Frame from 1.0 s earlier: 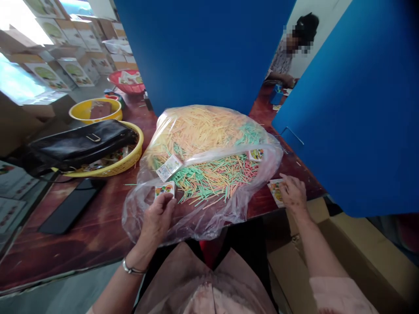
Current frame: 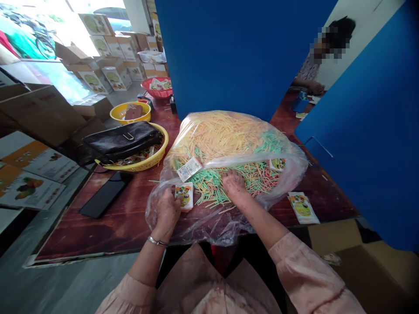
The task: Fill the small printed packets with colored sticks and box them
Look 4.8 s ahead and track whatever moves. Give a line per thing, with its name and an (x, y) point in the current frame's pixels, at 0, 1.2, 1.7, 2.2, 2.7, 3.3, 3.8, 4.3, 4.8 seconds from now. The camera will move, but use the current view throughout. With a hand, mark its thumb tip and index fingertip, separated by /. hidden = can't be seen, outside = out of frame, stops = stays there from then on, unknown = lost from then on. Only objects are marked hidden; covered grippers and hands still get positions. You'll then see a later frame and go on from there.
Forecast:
small printed packet: (184, 196) (206, 212) (219, 210) (224, 212) (227, 212) (224, 212) (224, 208) (223, 204) (301, 204)
bunch of colored sticks: hidden (242, 178) (244, 176) (248, 174) (241, 185) (231, 188) (227, 188) hidden hidden
left hand: (180, 196)/(177, 191) (209, 210)/(205, 205) (216, 203)/(216, 209) (221, 204)/(219, 212) (225, 203)/(223, 209) (224, 202)/(223, 205) (224, 199)/(222, 199) (221, 196)/(218, 195) (204, 197)/(203, 194)
right hand: (225, 179)/(225, 178) (237, 173)/(233, 171) (242, 174)/(240, 170) (248, 171)/(245, 171) (241, 184)/(239, 183) (228, 194)/(225, 191) (229, 186)/(223, 180) (231, 194)/(232, 179) (305, 197)/(303, 193)

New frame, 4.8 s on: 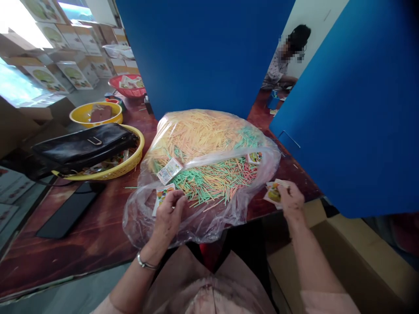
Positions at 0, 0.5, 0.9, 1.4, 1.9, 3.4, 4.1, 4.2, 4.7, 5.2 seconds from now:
small printed packet: (162, 199) (162, 199) (162, 199) (162, 199) (164, 200) (173, 205) (195, 209) (198, 210) stops
bunch of colored sticks: hidden hidden hidden hidden hidden (223, 179) (223, 175) (224, 172) (212, 178) (209, 183)
left hand: (185, 198)/(185, 195) (159, 202)/(152, 205) (166, 199)/(157, 202) (159, 200)/(156, 195) (156, 196)/(158, 199) (181, 201)/(178, 198) (195, 201)/(194, 207) (195, 202)/(195, 207) (200, 203)/(200, 209) (201, 202)/(201, 204)
right hand: (278, 186)/(277, 182) (241, 181)/(235, 182) (225, 194)/(217, 191) (224, 193)/(220, 191) (224, 192)/(222, 190) (220, 180)/(217, 180) (220, 173)/(218, 176) (221, 172)/(219, 173) (210, 178)/(209, 178) (205, 187)/(204, 187)

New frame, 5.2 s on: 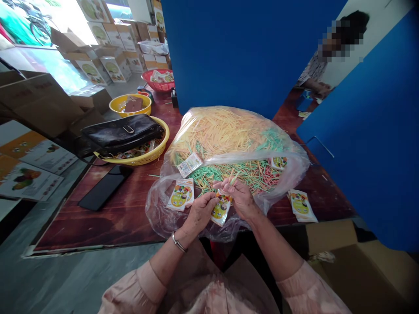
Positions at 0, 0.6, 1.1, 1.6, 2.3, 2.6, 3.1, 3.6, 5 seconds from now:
small printed packet: (221, 209) (221, 199) (250, 193) (301, 201) (305, 205) stops
small printed packet: (181, 195) (181, 195) (181, 195) (181, 195) (181, 195) (181, 195) (181, 195) (187, 192) (226, 210)
bunch of colored sticks: (231, 182) (221, 183) hidden hidden hidden hidden hidden hidden hidden
left hand: (219, 199)/(219, 202) (220, 193)/(221, 193) (223, 188)/(224, 189) (201, 189)/(196, 182) (179, 197)/(175, 194) (180, 196)/(174, 197) (181, 192)/(175, 189) (178, 189)/(179, 191) (222, 203)/(220, 209)
right hand: (227, 185)/(225, 186) (225, 187)/(220, 175) (259, 188)/(258, 184) (312, 192)/(311, 190) (265, 187)/(260, 181) (236, 182)/(233, 181) (231, 182)/(230, 180) (233, 182)/(232, 180) (249, 172)/(249, 172)

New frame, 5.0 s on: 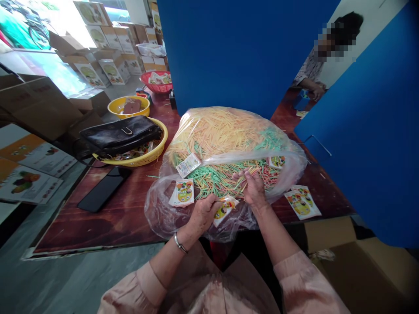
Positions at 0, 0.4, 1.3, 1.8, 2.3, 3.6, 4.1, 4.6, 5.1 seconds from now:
small printed packet: (225, 209) (226, 208) (225, 211) (224, 211) (226, 210) (273, 204) (302, 204) stops
bunch of colored sticks: (246, 176) (245, 179) (243, 187) (239, 191) (232, 191) hidden hidden hidden hidden
left hand: (221, 202)/(218, 209) (225, 201)/(222, 210) (227, 205)/(223, 212) (224, 203)/(221, 208) (225, 202)/(223, 203) (216, 205)/(214, 205) (170, 202)/(169, 204) (178, 195)/(172, 195) (180, 194)/(175, 193)
right hand: (246, 172)/(247, 172) (245, 175)/(245, 174) (245, 183)/(244, 182) (241, 188)/(237, 189) (239, 188)/(235, 178) (278, 201)/(274, 195) (259, 194)/(250, 187) (241, 191)/(237, 188) (241, 185)/(240, 183)

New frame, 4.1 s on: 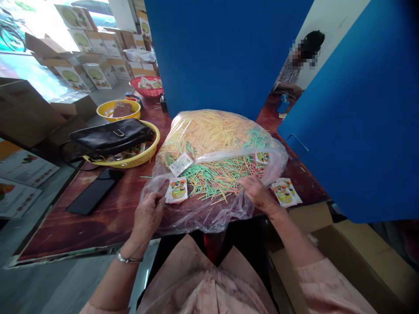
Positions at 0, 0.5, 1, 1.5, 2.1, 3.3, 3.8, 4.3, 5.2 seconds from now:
small printed packet: (177, 189) (177, 189) (177, 189) (177, 189) (175, 191) (218, 198) (217, 198) (215, 199) (215, 189)
bunch of colored sticks: hidden hidden hidden hidden (240, 171) (240, 165) (238, 165) (223, 174) (220, 173)
left hand: (164, 199)/(164, 200) (172, 193)/(166, 193) (174, 191)/(169, 191) (169, 190)/(170, 187) (162, 187)/(165, 186) (216, 193)/(213, 201) (214, 195)/(212, 202) (212, 193)/(212, 197) (214, 186)/(213, 187)
right hand: (247, 186)/(239, 181) (231, 186)/(228, 183) (231, 180)/(230, 179) (233, 179)/(231, 180) (236, 172)/(233, 174) (236, 167)/(235, 165) (234, 168)/(234, 166) (223, 174)/(222, 173) (221, 174)/(220, 163)

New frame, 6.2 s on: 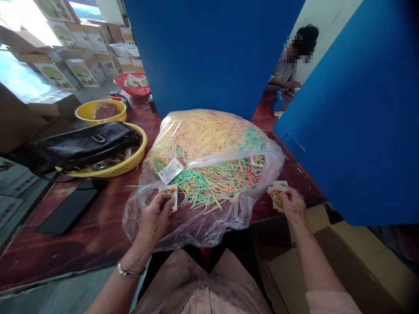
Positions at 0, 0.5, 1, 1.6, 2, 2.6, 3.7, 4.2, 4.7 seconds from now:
small printed packet: (168, 197) (168, 197) (174, 200) (182, 205) (203, 207) (209, 211) (208, 202) (276, 196) (276, 200)
bunch of colored sticks: hidden hidden hidden (225, 176) (229, 177) (228, 179) (211, 189) hidden hidden
right hand: (281, 190)/(282, 186) (222, 187)/(220, 184) (222, 186)/(220, 186) (223, 180)/(221, 182) (225, 177)/(224, 179) (224, 178)/(224, 179) (216, 191)/(215, 178) (276, 190)/(274, 187) (223, 196)/(220, 187)

